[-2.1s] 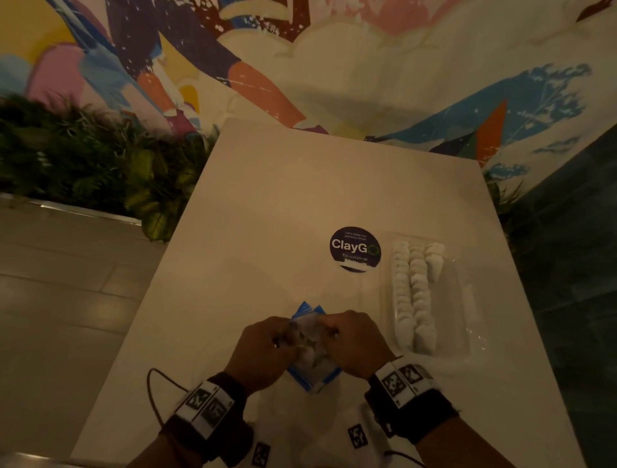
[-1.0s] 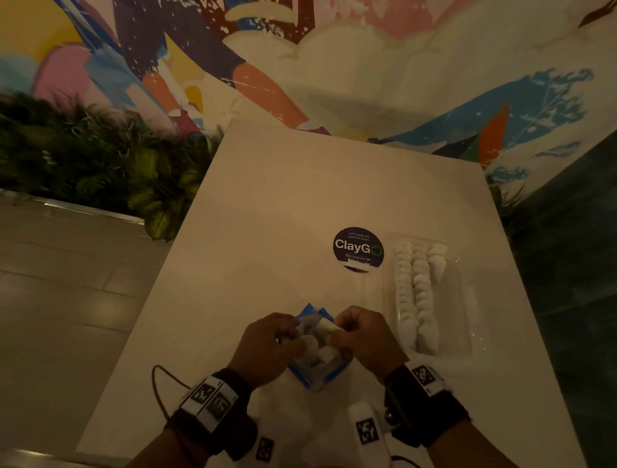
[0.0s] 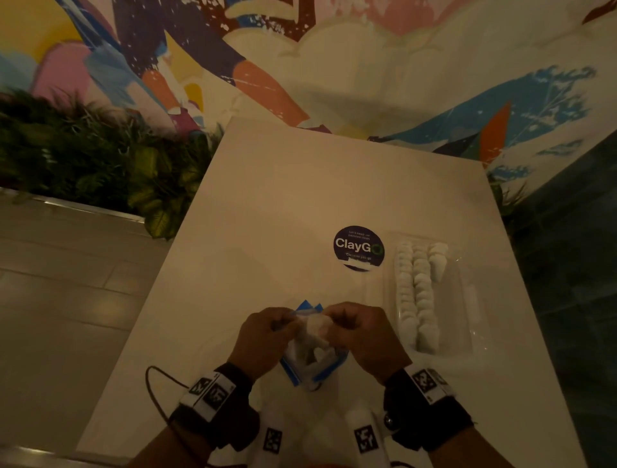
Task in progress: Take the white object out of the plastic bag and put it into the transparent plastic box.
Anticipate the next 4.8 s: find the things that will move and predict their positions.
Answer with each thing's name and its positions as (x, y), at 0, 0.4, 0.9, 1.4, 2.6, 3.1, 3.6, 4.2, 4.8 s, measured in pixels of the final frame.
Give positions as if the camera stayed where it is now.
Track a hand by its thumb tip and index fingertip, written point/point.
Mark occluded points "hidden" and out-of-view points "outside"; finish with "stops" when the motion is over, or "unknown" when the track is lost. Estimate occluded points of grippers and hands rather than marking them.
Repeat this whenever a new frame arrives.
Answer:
right hand: (318, 325)/(317, 319) (309, 328)/(316, 310) (311, 324)/(316, 323) (313, 324)/(316, 319) (317, 358)/(320, 352) (330, 366)/(327, 346) (339, 344)/(342, 344) (333, 360)/(319, 344) (317, 344)/(314, 334)

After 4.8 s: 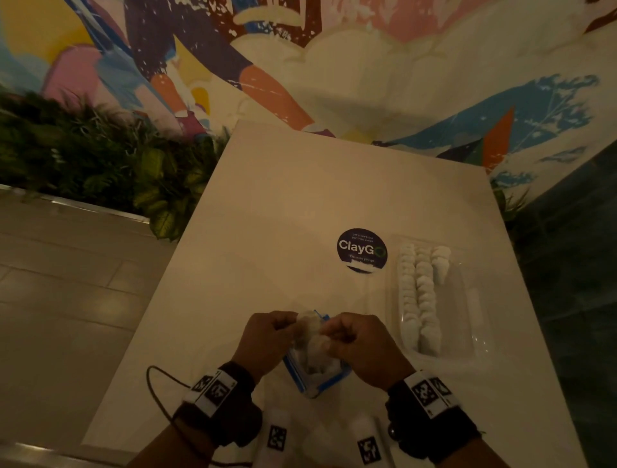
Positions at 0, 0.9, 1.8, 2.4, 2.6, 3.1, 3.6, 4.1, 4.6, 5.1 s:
small white pouches: (309, 329) (312, 324) (425, 282) (444, 278) (445, 277) (444, 282) (444, 281) (445, 283) (445, 290) (445, 290)
left hand: (303, 320)/(313, 326) (307, 325)/(316, 324) (308, 335)/(310, 327) (307, 338)/(313, 336) (306, 337)/(314, 337) (304, 336)/(311, 336) (305, 336)/(312, 337) (304, 338)/(310, 335) (308, 338)/(320, 332) (308, 349)/(303, 319)
right hand: (320, 343)/(318, 333) (313, 325)/(312, 322) (419, 290)/(418, 279) (452, 280)/(450, 275) (453, 274)/(452, 274) (448, 278)/(449, 289) (447, 280)/(447, 288) (452, 284)/(446, 289) (346, 310)/(349, 324) (310, 357)/(309, 333)

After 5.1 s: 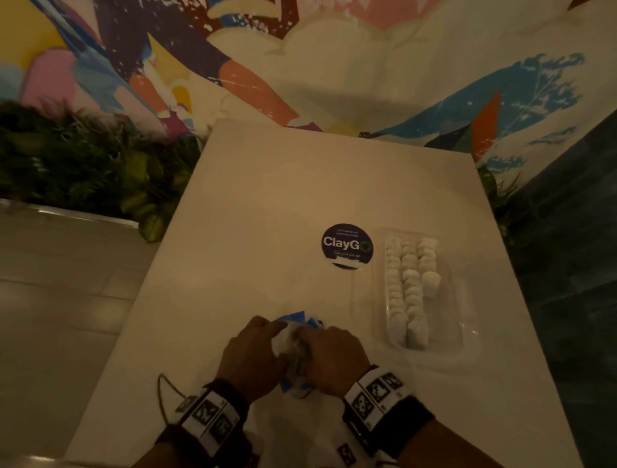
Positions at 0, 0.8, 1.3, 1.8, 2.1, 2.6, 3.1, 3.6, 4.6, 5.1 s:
left hand: (290, 351)/(285, 320) (287, 346)/(291, 333) (288, 340)/(287, 349) (283, 339)/(289, 344) (296, 336)/(298, 340) (284, 328)/(290, 336) (284, 328)/(291, 335) (286, 331)/(292, 333) (278, 332)/(285, 339) (277, 336)/(282, 340)
right hand: (292, 359)/(292, 334) (307, 352)/(298, 345) (305, 346)/(305, 341) (298, 342)/(296, 331) (291, 335)/(292, 343) (309, 342)/(304, 315) (304, 342)/(307, 345) (296, 329)/(296, 316) (298, 353)/(306, 353) (300, 362)/(302, 366)

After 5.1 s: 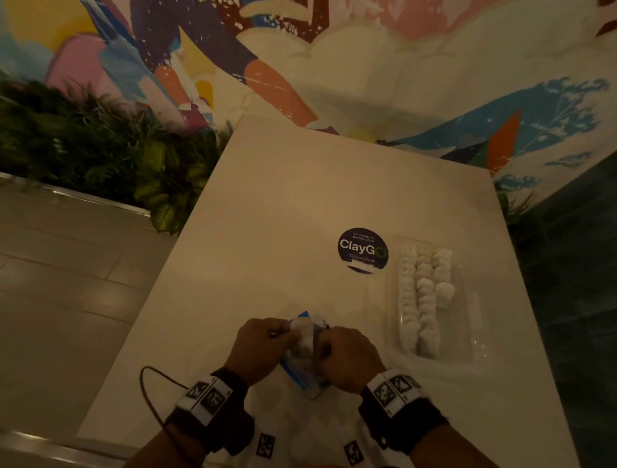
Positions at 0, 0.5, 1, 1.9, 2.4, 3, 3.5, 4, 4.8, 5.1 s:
small white pouches: (302, 333) (302, 333) (303, 335) (303, 334) (305, 337) (304, 331) (305, 329) (346, 321) (448, 307) (449, 304)
right hand: (315, 361)/(317, 364) (323, 345)/(323, 337) (326, 329)/(327, 326) (309, 341)/(310, 339) (304, 342)/(307, 345) (304, 339)/(310, 321) (306, 333)/(310, 332) (350, 325)/(349, 315) (458, 302)/(453, 304) (455, 305)/(455, 298)

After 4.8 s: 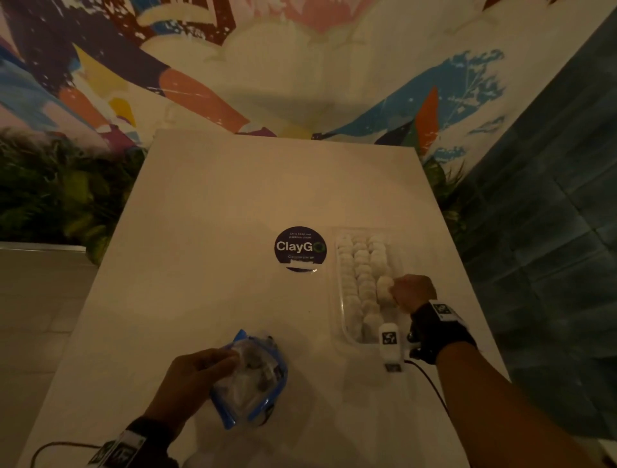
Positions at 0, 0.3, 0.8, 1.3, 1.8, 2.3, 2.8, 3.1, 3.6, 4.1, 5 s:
left hand: (235, 360)/(240, 361) (237, 360)/(241, 360) (237, 360)/(242, 362) (234, 364)/(239, 364) (235, 363)/(239, 363) (232, 367)/(240, 362) (219, 373)/(235, 368) (223, 369)/(235, 345) (229, 374)/(246, 354) (237, 366)/(239, 365) (229, 352)/(235, 352)
right hand: (395, 281)/(392, 284) (392, 285)/(392, 277) (392, 290)/(392, 290) (387, 293)/(387, 300) (387, 285)/(391, 287) (395, 270)/(394, 262) (248, 384)/(256, 385) (248, 378)/(250, 360) (251, 372)/(248, 374) (238, 356)/(241, 348) (237, 352)/(239, 349)

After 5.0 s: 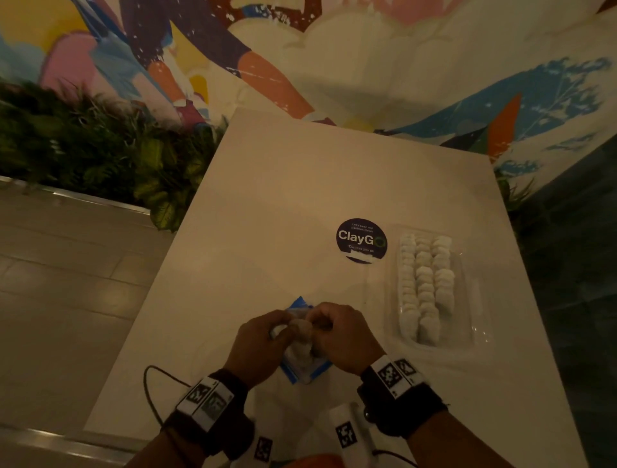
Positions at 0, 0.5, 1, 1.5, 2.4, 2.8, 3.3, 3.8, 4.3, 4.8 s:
small white pouches: (300, 330) (300, 324) (298, 319) (299, 322) (302, 322) (300, 320) (295, 316) (292, 317) (297, 314) (297, 314)
left hand: (294, 324)/(301, 326) (304, 320)/(302, 322) (299, 316)/(303, 323) (299, 319)/(294, 328) (297, 325)/(305, 321) (295, 321)/(300, 317) (290, 313)/(299, 312) (286, 314)/(296, 319) (292, 314)/(298, 324) (295, 310)/(297, 318)
right hand: (304, 326)/(304, 323) (297, 339)/(312, 343) (320, 336)/(319, 331) (314, 331)/(307, 330) (307, 318)/(307, 318) (303, 322)/(304, 309) (310, 333)/(312, 338) (310, 344)/(311, 345) (321, 319)/(318, 317) (318, 332)/(308, 329)

